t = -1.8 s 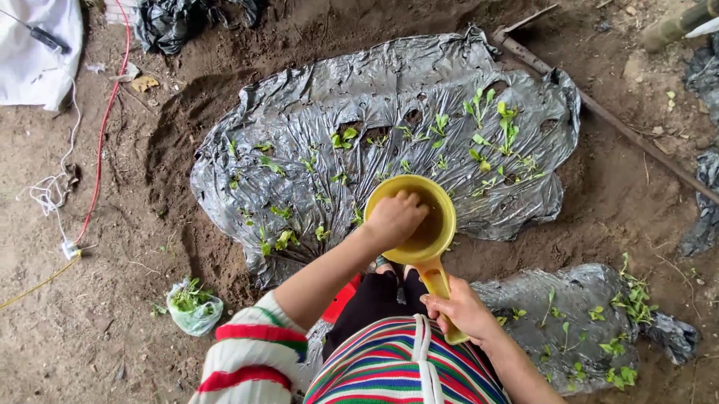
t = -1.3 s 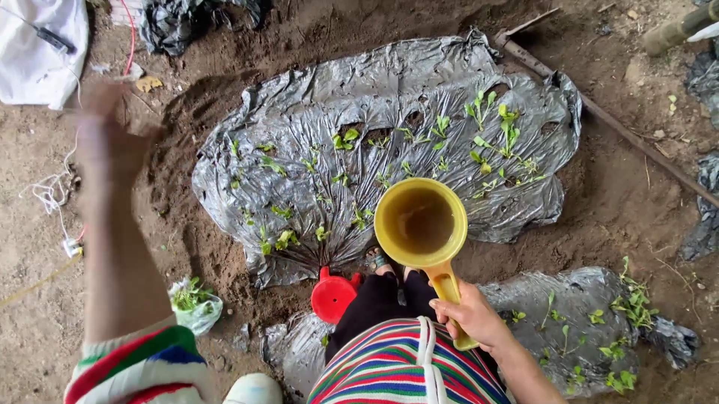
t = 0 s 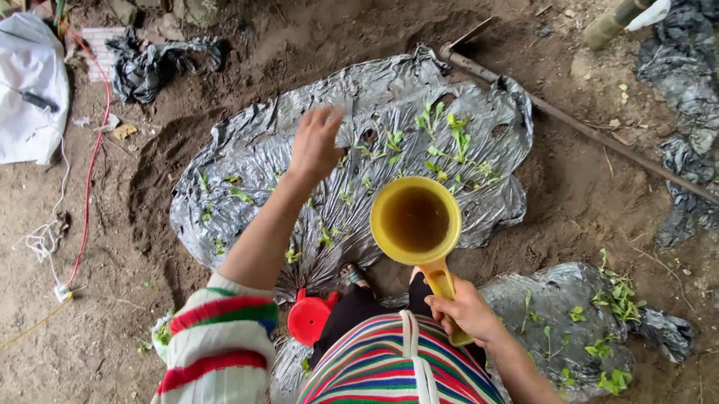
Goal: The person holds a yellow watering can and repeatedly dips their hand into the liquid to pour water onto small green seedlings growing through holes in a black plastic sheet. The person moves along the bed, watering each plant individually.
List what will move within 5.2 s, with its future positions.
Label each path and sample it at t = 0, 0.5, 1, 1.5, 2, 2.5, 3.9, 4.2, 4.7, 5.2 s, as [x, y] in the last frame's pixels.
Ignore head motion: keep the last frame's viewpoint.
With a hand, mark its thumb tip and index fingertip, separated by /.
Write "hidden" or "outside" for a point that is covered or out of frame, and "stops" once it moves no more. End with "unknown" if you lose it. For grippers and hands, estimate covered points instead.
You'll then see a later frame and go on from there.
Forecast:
yellow plastic water scoop: [417, 230] [499, 229] [508, 235] [543, 240] [533, 247] [545, 252] [555, 285] [577, 282] [607, 261] [625, 249]
left hand: [339, 147]/[354, 144] [391, 146]/[405, 129] [511, 222]/[528, 212] [474, 42]/[507, 14] [542, 247]/[548, 244] [556, 102]/[576, 111] [534, 120]/[549, 109] [521, 71]/[549, 51] [615, 260]/[618, 259] [635, 94]/[657, 88]
right hand: [426, 301]/[434, 299] [497, 294]/[498, 291] [503, 299]/[511, 300] [532, 303]/[527, 292] [523, 307]/[523, 303] [536, 312]/[528, 302] [529, 346]/[526, 336] [561, 344]/[557, 333] [601, 325]/[601, 322] [629, 309]/[622, 305]

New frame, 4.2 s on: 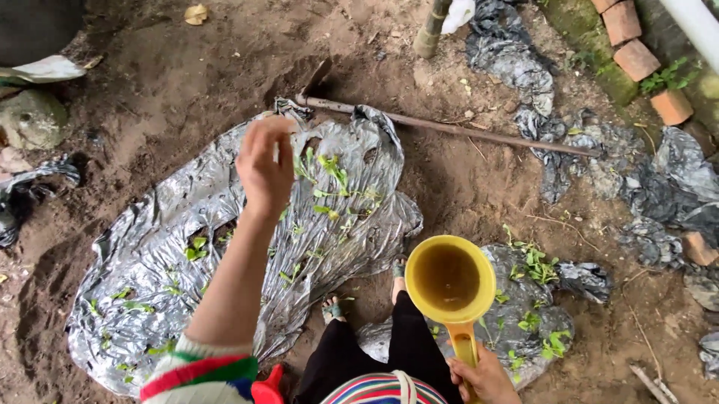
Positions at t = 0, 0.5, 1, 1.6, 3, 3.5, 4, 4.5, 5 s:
yellow plastic water scoop: [452, 288] [470, 259] [473, 247] [485, 237] [440, 248] [408, 257] [413, 253] [414, 256] [419, 256]
left hand: [287, 136]/[295, 116] [471, 259]/[476, 256] [387, 131]/[399, 122] [344, 163]/[352, 146] [241, 187]/[242, 165] [417, 255]/[420, 251] [249, 191]/[269, 184] [152, 215]/[149, 208] [403, 250]/[407, 239]
right hand: [449, 359]/[448, 346] [477, 327]/[480, 321] [485, 309]/[485, 304] [496, 304]/[493, 295] [456, 320]/[451, 307] [427, 328]/[435, 322] [430, 327]/[427, 314] [437, 331]/[431, 318] [438, 331]/[435, 319]

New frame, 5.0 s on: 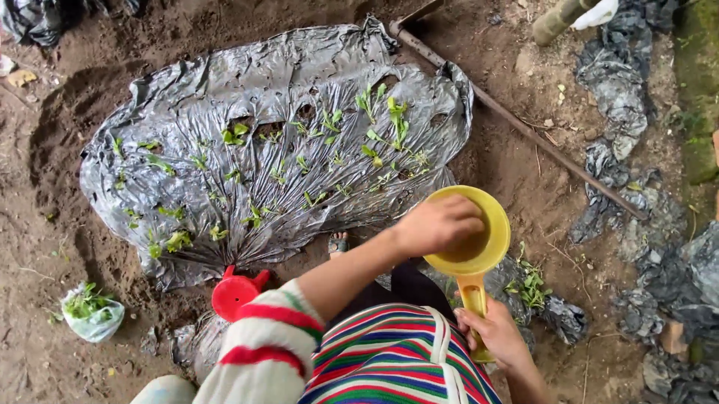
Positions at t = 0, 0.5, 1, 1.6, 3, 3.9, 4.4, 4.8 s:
yellow plastic water scoop: [466, 239] [462, 244] [466, 247] [462, 249] [479, 242] [483, 251] [487, 249] [488, 247]
left hand: [466, 229]/[476, 221] [480, 242]/[495, 229] [340, 136]/[347, 139] [279, 147]/[292, 156] [409, 94]/[423, 91] [439, 124]/[459, 110] [469, 228]/[480, 222] [486, 243]/[489, 238]
right hand: [456, 311]/[455, 300] [451, 314]/[449, 301] [456, 319]/[453, 303] [454, 320]/[450, 305] [462, 315]/[459, 300] [467, 321]/[464, 309] [474, 316]/[475, 314] [481, 312]/[488, 312]

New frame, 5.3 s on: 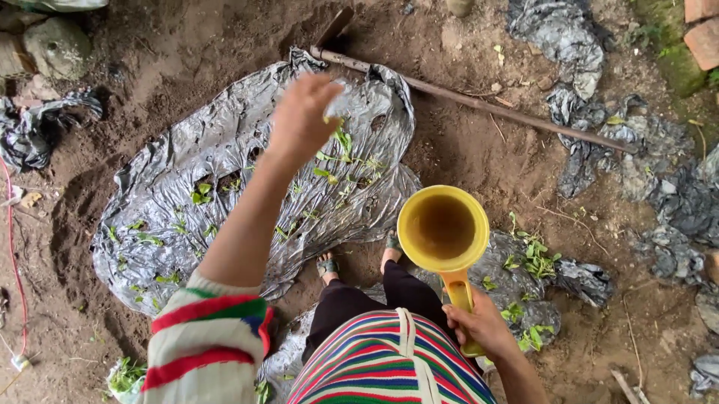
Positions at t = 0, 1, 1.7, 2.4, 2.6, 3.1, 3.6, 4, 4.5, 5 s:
yellow plastic water scoop: [444, 238] [441, 237] [426, 241] [387, 247] [366, 250] [294, 265] [292, 281] [309, 283] [294, 278] [289, 279]
left hand: [331, 113]/[341, 89] [412, 220]/[425, 214] [303, 113]/[314, 97] [181, 136]/[161, 111] [219, 197]/[205, 176] [297, 263]/[303, 257] [82, 209]/[75, 195] [64, 224]/[47, 202] [268, 267]/[277, 259] [105, 220]/[121, 205]
right hand: [441, 307]/[444, 297] [445, 303]/[451, 303] [436, 308]/[441, 303] [383, 315]/[385, 303] [366, 320]/[367, 308] [303, 332]/[308, 319] [299, 352]/[305, 335] [313, 357]/[319, 339] [299, 347]/[304, 332] [295, 349]/[303, 339]

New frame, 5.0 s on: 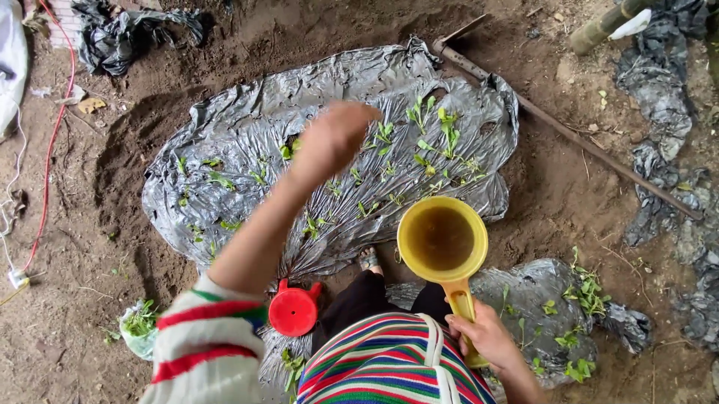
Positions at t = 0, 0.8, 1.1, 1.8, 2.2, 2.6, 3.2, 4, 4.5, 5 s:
yellow plastic water scoop: [444, 248] [444, 249] [442, 255] [450, 257] [464, 239] [477, 235] [481, 232] [432, 235] [356, 239] [311, 253]
left hand: [351, 130]/[379, 120] [267, 112]/[254, 95] [331, 129]/[331, 112] [452, 251]/[459, 244] [361, 103]/[376, 104] [331, 96]/[337, 93] [343, 140]/[348, 125] [403, 255]/[391, 222] [346, 260]/[322, 224] [292, 278]/[267, 244]
right hand: [447, 318]/[448, 311] [451, 322]/[451, 315] [450, 325]/[447, 316] [458, 323]/[460, 321] [470, 307]/[467, 300] [480, 303]/[472, 293] [486, 301]/[479, 291] [459, 305]/[456, 295] [397, 278]/[404, 238] [308, 261]/[307, 255]

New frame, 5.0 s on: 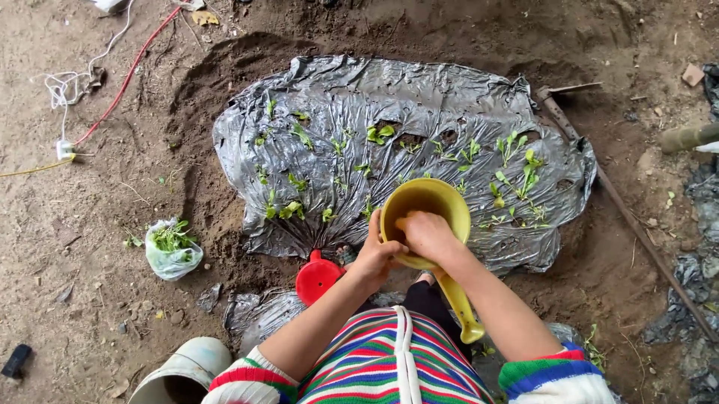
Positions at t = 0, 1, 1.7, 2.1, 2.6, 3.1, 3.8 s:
yellow plastic water scoop: [428, 231] [332, 217] [425, 213] [417, 202] [384, 184] [395, 196] [280, 210]
left hand: [409, 247]/[377, 207] [326, 230]/[300, 199] [407, 228]/[388, 192] [400, 223]/[380, 183] [373, 211]/[349, 183] [381, 221]/[352, 187] [265, 236]/[256, 211]
right hand: [406, 238]/[405, 232] [540, 147]/[549, 133] [409, 221]/[408, 221] [551, 122]/[560, 105] [578, 118]/[596, 92] [378, 199]/[375, 199] [245, 43]/[241, 17]

